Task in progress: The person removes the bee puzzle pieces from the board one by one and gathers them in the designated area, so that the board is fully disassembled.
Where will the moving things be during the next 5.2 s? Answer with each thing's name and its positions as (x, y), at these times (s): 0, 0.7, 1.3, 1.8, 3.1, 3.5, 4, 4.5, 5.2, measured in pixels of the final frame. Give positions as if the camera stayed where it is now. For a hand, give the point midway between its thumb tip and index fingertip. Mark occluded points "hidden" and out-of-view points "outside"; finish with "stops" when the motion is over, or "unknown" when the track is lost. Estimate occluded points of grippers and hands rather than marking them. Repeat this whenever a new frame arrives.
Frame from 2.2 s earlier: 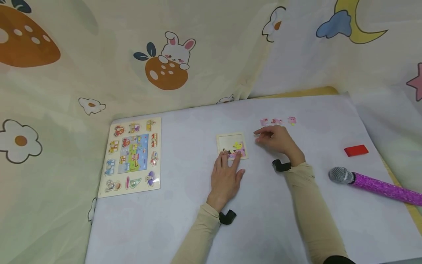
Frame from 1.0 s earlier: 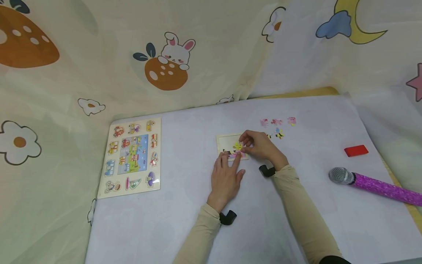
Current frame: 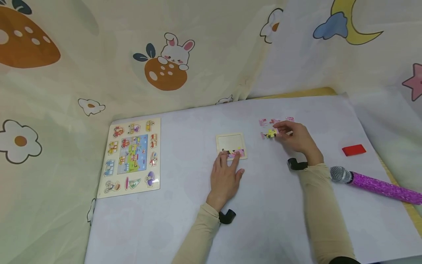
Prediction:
yellow bee face puzzle piece: (272, 133) (290, 131) stops
pink corner puzzle piece with bee stripes: (224, 152) (224, 152) (224, 152) (224, 152) (223, 155) (224, 153) (223, 152) (222, 153) (247, 142)
right hand: (279, 132) (296, 131) (296, 132) (294, 129) (225, 149) (224, 152) (223, 153) (222, 153) (249, 142)

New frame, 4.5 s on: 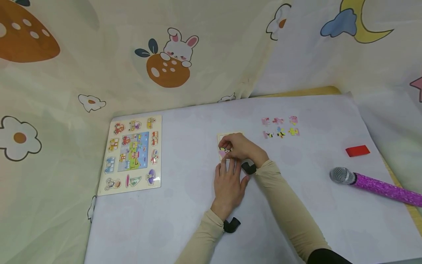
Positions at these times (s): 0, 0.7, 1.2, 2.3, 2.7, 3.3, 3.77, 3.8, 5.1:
pink corner puzzle piece with bee stripes: (224, 152) (250, 141) (270, 143) stops
pink edge puzzle piece with bee stripes: (234, 152) (234, 152) (234, 152) (234, 152) (234, 152) (233, 153) (232, 152) (232, 152) (274, 142)
right hand: (224, 152) (252, 141) (272, 143) (259, 143) (239, 149) (236, 153) (235, 153) (235, 153) (277, 141)

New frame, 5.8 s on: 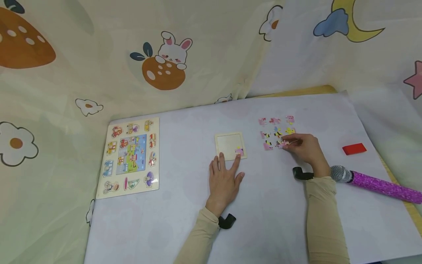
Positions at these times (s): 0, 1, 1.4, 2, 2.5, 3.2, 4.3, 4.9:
pink corner puzzle piece with orange spot: (239, 152) (239, 152) (239, 152) (239, 152) (239, 153) (240, 151) (295, 143) (296, 143)
right hand: (286, 144) (264, 143) (245, 150) (241, 152) (241, 152) (242, 151) (298, 142) (298, 143)

